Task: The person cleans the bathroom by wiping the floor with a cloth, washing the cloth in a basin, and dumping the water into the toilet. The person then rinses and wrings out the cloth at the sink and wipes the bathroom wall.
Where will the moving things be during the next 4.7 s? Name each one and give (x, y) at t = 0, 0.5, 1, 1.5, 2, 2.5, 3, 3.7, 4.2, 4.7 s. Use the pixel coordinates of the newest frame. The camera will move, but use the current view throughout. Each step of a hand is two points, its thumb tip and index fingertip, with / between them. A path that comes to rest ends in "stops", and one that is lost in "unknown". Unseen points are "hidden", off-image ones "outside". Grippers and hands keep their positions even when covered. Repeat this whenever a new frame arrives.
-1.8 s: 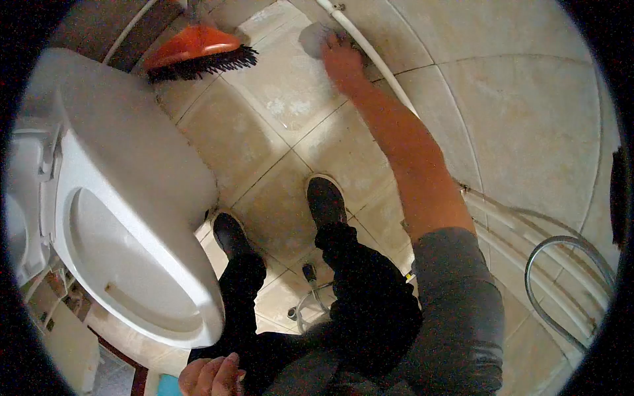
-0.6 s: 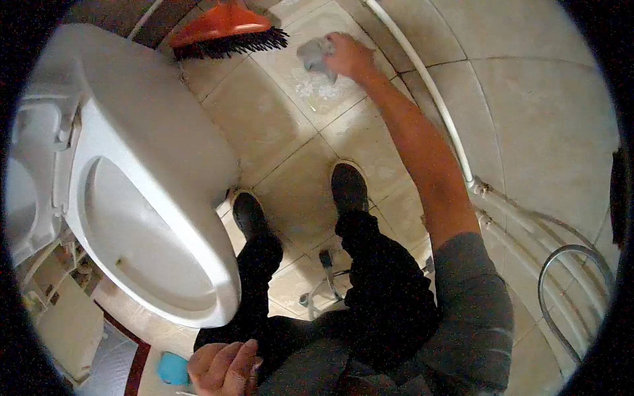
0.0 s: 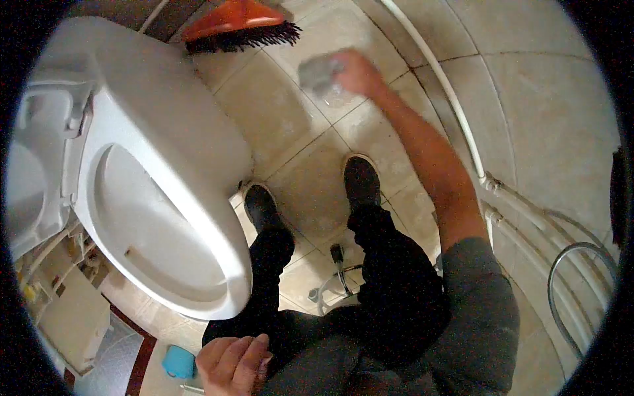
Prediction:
gray cleaning cloth: (321, 75) (314, 130) (348, 78) (424, 76) (470, 167) (490, 216) (441, 107) (387, 87) (378, 101) (288, 175)
left hand: (266, 352)/(262, 336) (267, 360)/(265, 346) (279, 355)/(277, 341) (333, 353)/(343, 343) outside (197, 320)/(171, 299) (158, 309)/(122, 284) (159, 296)/(125, 274) (161, 288)/(130, 265) (159, 285)/(128, 267)
right hand: (334, 74)/(331, 59) (325, 140)/(315, 123) (353, 106)/(338, 95) (413, 99)/(415, 86) (483, 162)/(475, 157) (492, 218)/(494, 204) (430, 113)/(439, 99) (381, 104)/(380, 84) (388, 109)/(390, 92) (300, 181)/(285, 175)

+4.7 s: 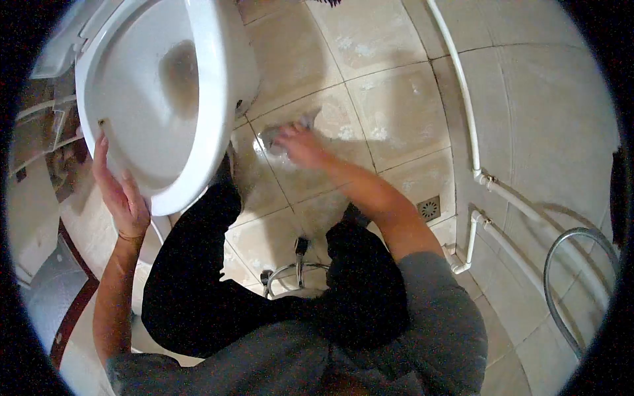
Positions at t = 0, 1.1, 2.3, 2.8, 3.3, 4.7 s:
gray cleaning cloth: (280, 137) (365, 116) (398, 222) (383, 217) (409, 216) (391, 261)
left hand: (122, 167)/(103, 137) (295, 229)/(281, 181) (390, 217)/(397, 192) (394, 225)/(400, 200) (395, 228)/(406, 210) (377, 229)/(408, 209)
right hand: (290, 146)/(277, 135) (362, 133)/(362, 118) (402, 224)/(407, 209) (379, 224)/(388, 215) (403, 220)/(413, 217) (398, 264)/(398, 256)

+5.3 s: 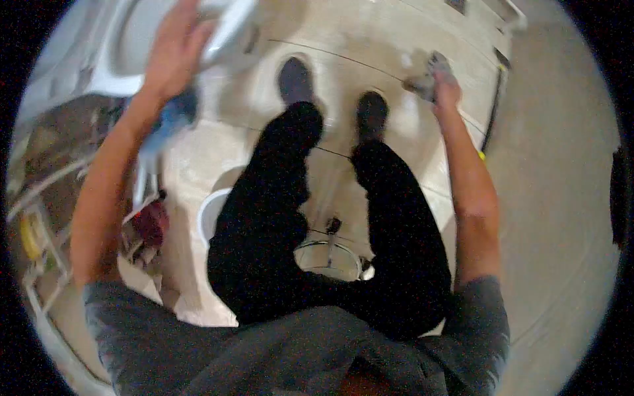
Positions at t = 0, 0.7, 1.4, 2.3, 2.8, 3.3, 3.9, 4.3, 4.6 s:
gray cleaning cloth: (430, 78) (474, 218) (429, 87) (416, 252) (430, 245) (348, 69) (402, 236) (437, 165) (429, 116)
left hand: (205, 23)/outside (213, 22)/outside (213, 25)/outside (223, 27)/outside (211, 27)/outside (214, 29)/outside (212, 27)/outside (213, 25)/outside (185, 35)/(172, 17)
right hand: (435, 70)/(439, 70) (489, 211)/(485, 202) (434, 81)/(441, 84) (410, 257)/(409, 251) (434, 243)/(438, 235) (353, 75)/(350, 65) (392, 242)/(391, 236) (445, 162)/(450, 151) (420, 125)/(427, 109)

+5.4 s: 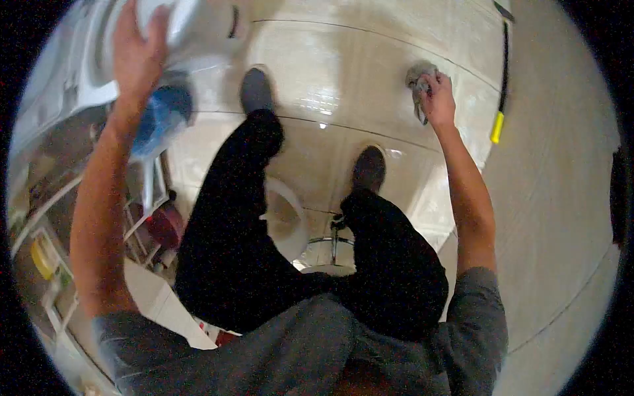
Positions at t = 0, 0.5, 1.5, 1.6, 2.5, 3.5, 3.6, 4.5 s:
gray cleaning cloth: (421, 87) (445, 168) (428, 194) (426, 206) (425, 157) (448, 246) (452, 242) (534, 149)
white plastic basin: (281, 220) (281, 220) (281, 220) (281, 220) (281, 220) (283, 218) (202, 219) (217, 162)
left hand: (160, 11)/outside (147, 24)/(122, 4) (154, 10)/outside (148, 19)/(124, 3) (186, 224)/(174, 218) (225, 245)/(225, 244) (223, 242)/(224, 241) (155, 132)/(166, 135)
right hand: (425, 93)/(428, 78) (441, 161)/(446, 148) (422, 199)/(424, 191) (424, 208)/(427, 199) (417, 165)/(421, 152) (445, 236)/(446, 230) (454, 235)/(459, 223) (547, 162)/(550, 136)

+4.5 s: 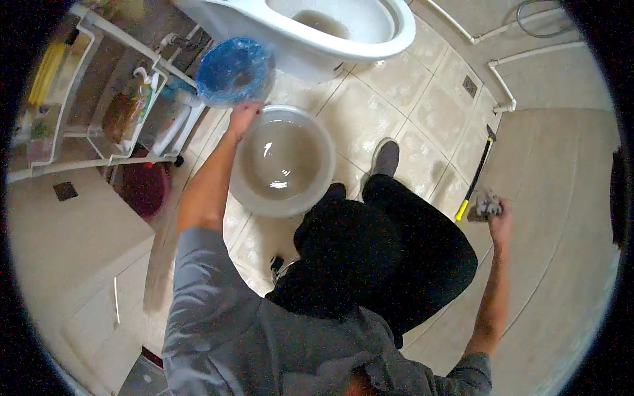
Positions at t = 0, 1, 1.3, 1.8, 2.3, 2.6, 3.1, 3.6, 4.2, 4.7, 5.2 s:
gray cleaning cloth: (486, 205) (272, 151) (278, 152) (272, 155) (271, 167) (273, 160) (266, 160) (270, 157) (271, 145) (271, 150) (275, 154)
left hand: (257, 102)/(257, 112) (237, 153)/(246, 154) (268, 152)/(258, 149) (275, 154)/(271, 138) (267, 170)/(269, 145) (253, 169)/(254, 154) (248, 142)/(274, 152) (268, 147)/(278, 150) (249, 140)/(265, 146) (265, 145)/(277, 149) (249, 156)/(255, 157)
right hand: (492, 210)/(495, 199) (296, 161)/(302, 150) (290, 163)/(298, 152) (269, 149)/(279, 156) (298, 144)/(278, 151) (295, 137)/(296, 138) (265, 156)/(272, 150) (257, 155)/(266, 164) (273, 158)/(283, 148) (247, 158)/(259, 158) (295, 150)/(306, 140)

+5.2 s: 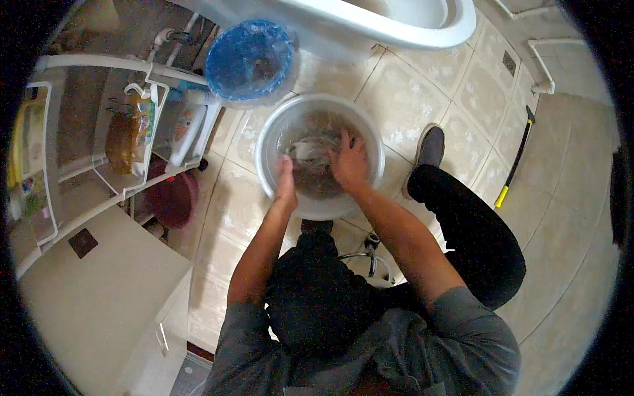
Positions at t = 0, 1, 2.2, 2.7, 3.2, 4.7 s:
gray cleaning cloth: (313, 151) (318, 158) (324, 149) (326, 165) (318, 165) (308, 151)
left hand: (284, 157)/(288, 154) (300, 156)/(296, 153) (318, 158)/(310, 147) (309, 177)/(309, 157) (295, 178)/(298, 160) (303, 144)/(315, 143)
right hand: (336, 148)/(347, 135) (332, 149)/(334, 144) (340, 140)/(343, 139) (336, 138)/(330, 136) (333, 150)/(317, 149) (300, 155)/(309, 158)

